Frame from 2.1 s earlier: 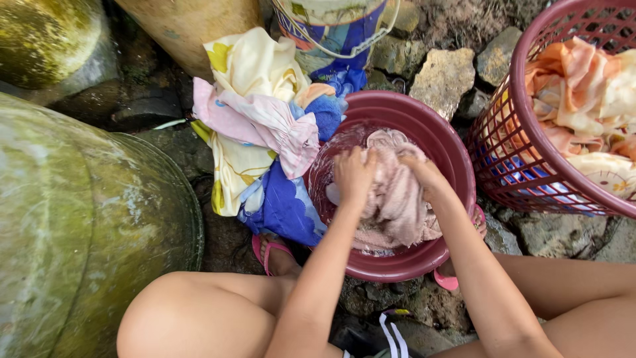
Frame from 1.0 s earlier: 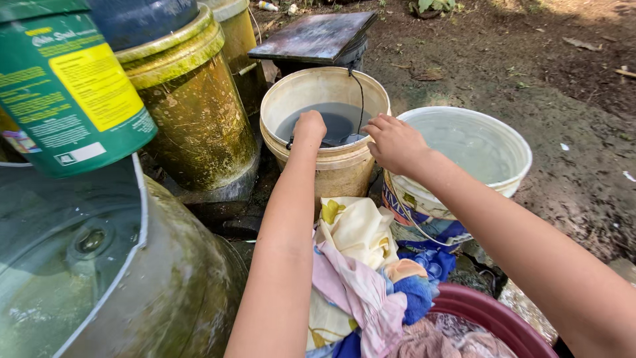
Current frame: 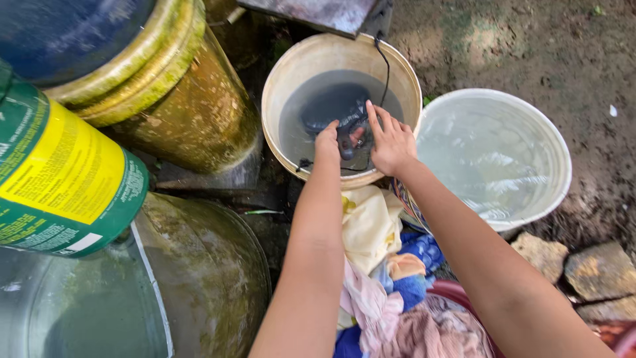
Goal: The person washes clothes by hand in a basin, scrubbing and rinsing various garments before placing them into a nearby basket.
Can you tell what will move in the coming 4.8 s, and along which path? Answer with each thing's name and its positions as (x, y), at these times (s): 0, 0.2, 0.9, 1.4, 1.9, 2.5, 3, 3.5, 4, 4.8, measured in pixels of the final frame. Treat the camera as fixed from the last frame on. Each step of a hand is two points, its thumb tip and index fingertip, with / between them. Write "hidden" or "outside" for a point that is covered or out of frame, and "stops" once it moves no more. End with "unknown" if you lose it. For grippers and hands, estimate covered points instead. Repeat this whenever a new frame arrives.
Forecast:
dark gray water dipper: (336, 111) (334, 107) (360, 66) (361, 138) (438, 308) (455, 335) outside (474, 253) (343, 31) (355, 88)
left hand: (342, 120)/(346, 126) (356, 130)/(350, 136) (375, 152)/(370, 159) (333, 196)/(330, 198) (380, 307)/(363, 296) (403, 347)/(387, 332) outside/(397, 354) (381, 284)/(375, 263) (329, 144)/(313, 126) (351, 137)/(349, 150)
right hand: (376, 148)/(371, 103) (369, 140)/(378, 104) (398, 138)/(400, 119) (374, 204)/(400, 175) (436, 328)/(440, 312) (436, 357)/(434, 342) (444, 341)/(438, 331) (432, 252)/(439, 232) (373, 178)/(375, 154) (386, 178)/(382, 148)

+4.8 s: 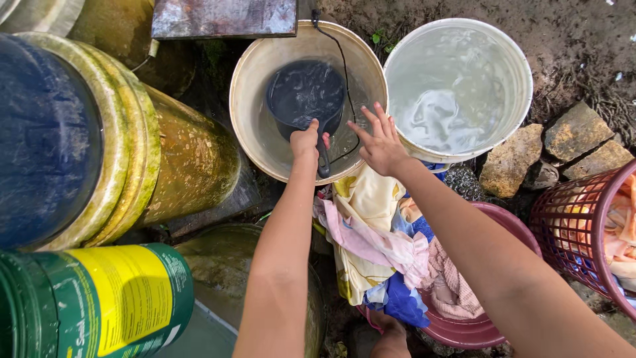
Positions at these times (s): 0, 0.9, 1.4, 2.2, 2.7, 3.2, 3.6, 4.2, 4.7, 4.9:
dark gray water dipper: (305, 99) (414, 228) (412, 258) (456, 257) (298, 150) hidden hidden hidden hidden hidden
dusty pink knitted garment: (452, 283) (452, 283) (452, 283) (452, 283) (449, 291) (445, 291) (443, 283) (441, 280) (453, 263) (446, 276)
left hand: (315, 118)/(319, 131) (418, 295)/(406, 294) (420, 322)/(400, 304) (435, 338)/(426, 323) (311, 155)/(328, 144) (406, 246)/(405, 242) (420, 236)/(416, 227) (429, 244)/(418, 231) (446, 243)/(432, 237) (478, 264)/(468, 262)
right hand: (363, 150)/(350, 123) (459, 223)/(442, 223) (446, 257)/(437, 255) (446, 246)/(438, 234) (449, 270)/(438, 249) (461, 275)/(448, 256) (463, 281)/(447, 258) (431, 246)/(430, 223) (470, 241)/(465, 233) (471, 233)/(462, 230)

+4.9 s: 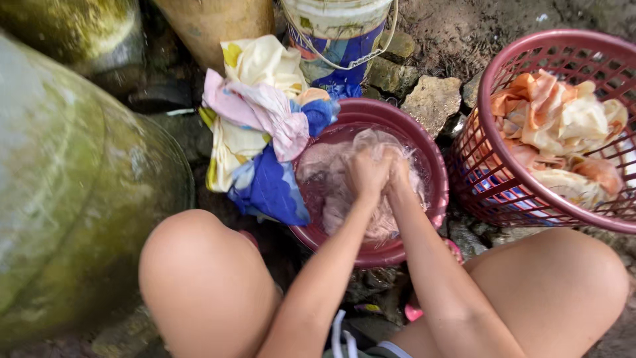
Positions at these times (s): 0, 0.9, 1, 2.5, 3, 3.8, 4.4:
dusty pink knitted garment: (363, 189) (355, 158) (353, 156) (372, 171) (371, 162) (359, 214) (353, 184)
left hand: (388, 150)/(381, 158) (367, 161)/(350, 138) (366, 162)/(352, 138) (366, 174)/(356, 145) (366, 171)/(352, 147) (344, 129)/(337, 140) (365, 215)/(354, 176)
right hand: (391, 145)/(383, 146) (352, 191)/(371, 175) (351, 184)/(366, 165) (376, 167)/(385, 150) (376, 178)/(398, 167) (388, 156)/(387, 162) (364, 227)/(383, 173)

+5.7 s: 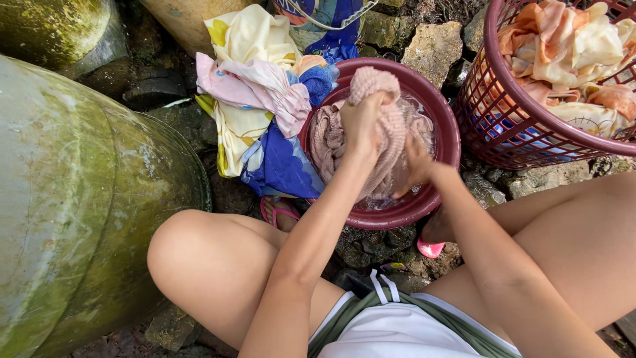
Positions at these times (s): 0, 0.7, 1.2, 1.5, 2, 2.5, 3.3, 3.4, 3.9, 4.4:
dusty pink knitted garment: (376, 134) (396, 111) (415, 136) (415, 136) (417, 121) (422, 127) (410, 132) (418, 124) (430, 138) (441, 126)
left hand: (386, 104)/(377, 107) (335, 87)/(337, 90) (354, 121)/(384, 128) (362, 125)/(393, 126) (383, 91)/(391, 92) (344, 114)/(367, 110) (362, 103)/(382, 88) (370, 91)/(387, 72) (393, 115)/(390, 107) (392, 94)/(407, 80)
right hand: (397, 199)/(406, 136) (411, 90)/(441, 88) (399, 127)/(422, 128) (418, 114)/(441, 115) (416, 145)/(457, 126) (426, 115)/(457, 116) (437, 124)/(444, 133) (440, 118)/(451, 126) unknown

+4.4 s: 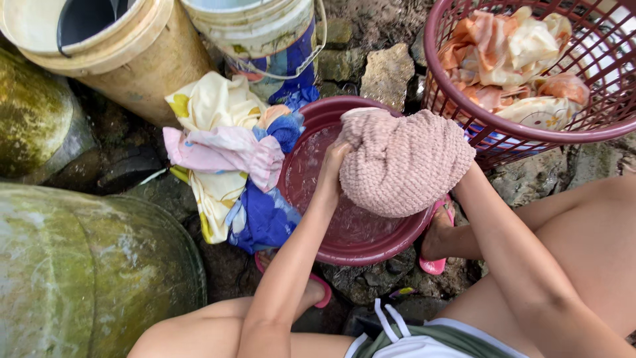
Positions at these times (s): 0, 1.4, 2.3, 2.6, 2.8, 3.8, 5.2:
dusty pink knitted garment: (403, 162) (476, 78) (475, 90) stops
light pink printed garment: (225, 152) (225, 152) (215, 166) (272, 170) (301, 159) (309, 176) (342, 150)
left hand: (348, 145)/(361, 126) (469, 83)/(456, 86) (275, 172)/(264, 157) (356, 179)/(340, 154) (314, 149)/(304, 133) (345, 208)/(347, 189) (353, 174)/(355, 170)
right hand: (424, 122)/(424, 127) (515, 87)/(519, 88) (351, 148)/(347, 144) (354, 151)/(345, 157) (381, 153)/(371, 146) (358, 204)/(350, 181) (361, 151)/(371, 138)

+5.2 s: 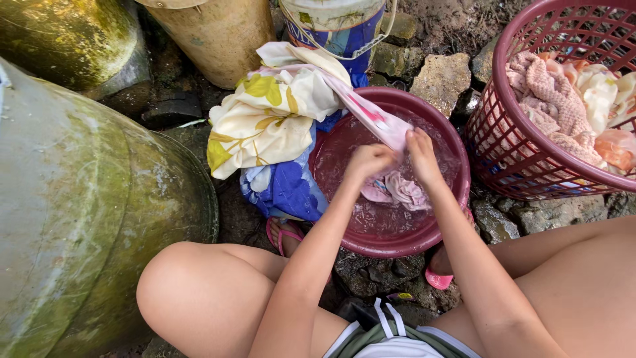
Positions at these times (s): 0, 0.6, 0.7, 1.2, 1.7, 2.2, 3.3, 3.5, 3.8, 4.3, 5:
light pink printed garment: (390, 134) (399, 139) (400, 138) (380, 173) (392, 171) (385, 160) (397, 163) (380, 157) (373, 170) (388, 172) (432, 175)
left hand: (389, 163)/(392, 160) (376, 151)/(374, 133) (378, 151)/(375, 139) (368, 173)/(358, 149) (443, 171)/(432, 183) (356, 141)/(349, 130) (386, 141)/(381, 145) (351, 142)/(347, 144) (386, 204)/(378, 173) (360, 159)/(354, 153) (437, 154)/(433, 157)
right hand: (406, 141)/(417, 132) (389, 167)/(407, 148) (377, 179)/(394, 156) (410, 190)/(420, 168) (416, 165)/(398, 161) (396, 155)/(433, 143) (414, 143)/(404, 141) (406, 139)/(400, 147) (407, 190)/(402, 164) (403, 138)/(398, 146) (422, 151)/(412, 157)

